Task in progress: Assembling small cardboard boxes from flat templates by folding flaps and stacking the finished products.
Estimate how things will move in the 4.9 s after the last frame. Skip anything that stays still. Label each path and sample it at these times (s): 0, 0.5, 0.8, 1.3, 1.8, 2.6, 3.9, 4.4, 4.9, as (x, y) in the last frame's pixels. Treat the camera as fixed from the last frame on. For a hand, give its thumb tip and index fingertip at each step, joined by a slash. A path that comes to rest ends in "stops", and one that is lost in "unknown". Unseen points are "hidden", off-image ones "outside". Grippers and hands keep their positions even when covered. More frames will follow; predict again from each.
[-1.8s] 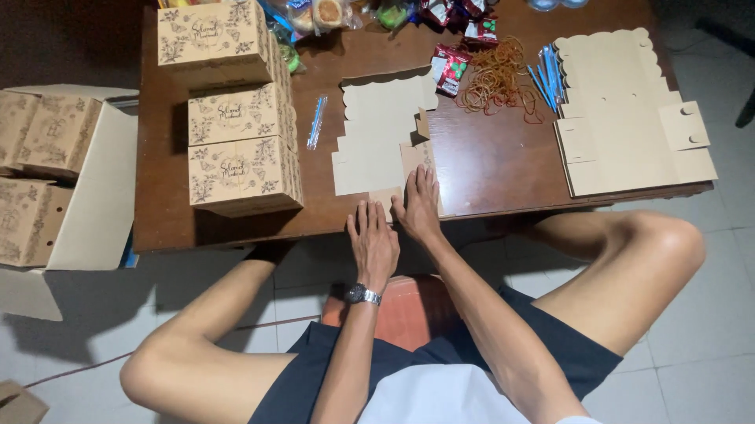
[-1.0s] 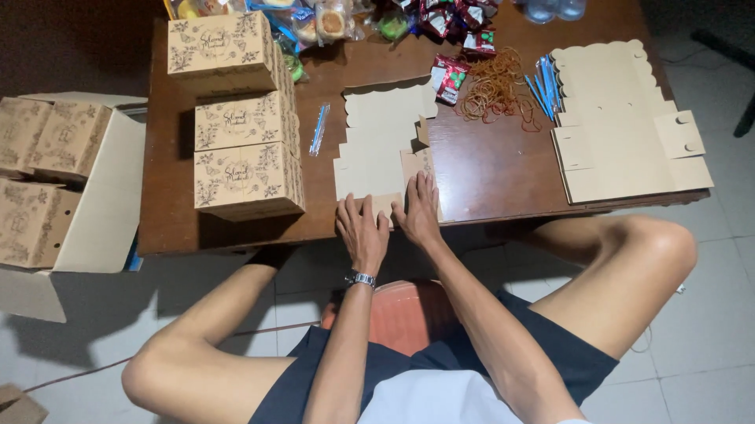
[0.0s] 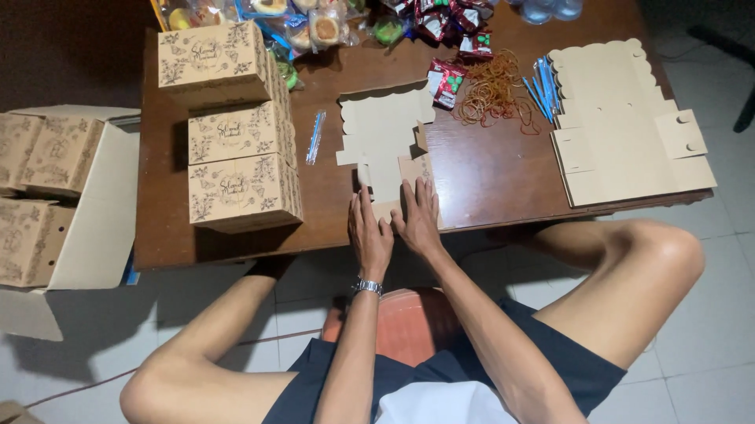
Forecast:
left hand: (381, 223)/(362, 186) (390, 224)/(393, 197) (390, 224)/(392, 201) (378, 205)/(372, 179) (368, 187)/(371, 161) (381, 209)/(377, 202) (376, 188)/(363, 147) (377, 180)/(367, 151) (373, 160)/(365, 136)
right hand: (392, 212)/(404, 181) (392, 212)/(394, 181) (393, 212)/(393, 188) (392, 210)/(394, 187) (392, 210)/(394, 187) (390, 210)/(394, 196) (391, 200)/(381, 157) stops

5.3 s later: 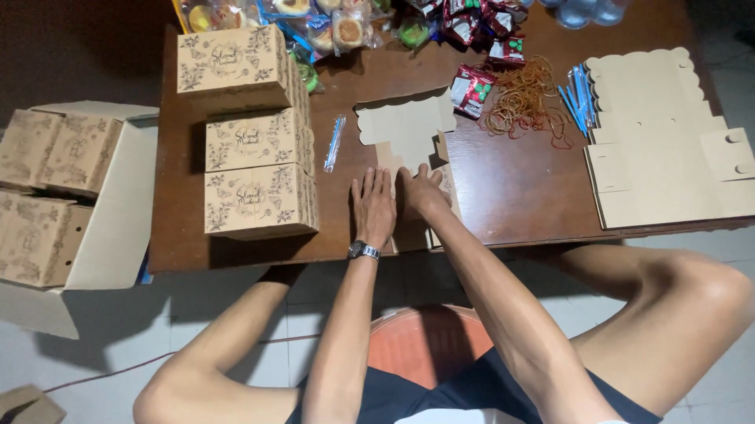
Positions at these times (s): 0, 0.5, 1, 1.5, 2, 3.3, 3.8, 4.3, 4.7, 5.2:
left hand: (391, 195)/(388, 170) (391, 193)/(388, 167) (391, 173)/(386, 149) (393, 174)/(367, 138) (394, 172)/(381, 125) (390, 155)/(383, 132) (396, 157)/(385, 136) (393, 132)/(382, 112) (432, 129)/(424, 101) (426, 135)/(418, 105)
right hand: (415, 216)/(400, 172) (418, 218)/(400, 171) (416, 218)/(400, 169) (414, 222)/(400, 171) (415, 216)/(399, 170) (418, 216)/(400, 170) (421, 220)/(401, 170) (417, 207)/(402, 175) (415, 208)/(399, 182) (455, 135)/(455, 129)

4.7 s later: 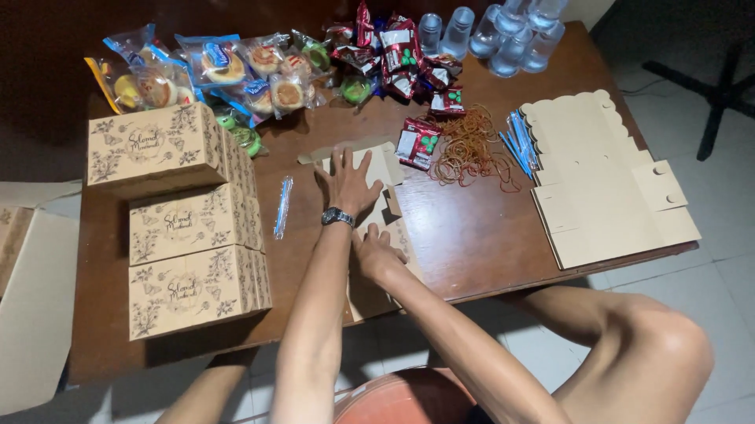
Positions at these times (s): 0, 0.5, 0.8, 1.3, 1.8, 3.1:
right hand: (372, 263)/(354, 237) (404, 185)/(405, 178) (399, 175)/(393, 169) (388, 186)/(379, 177) (379, 182)/(376, 157) (388, 190)/(381, 167)

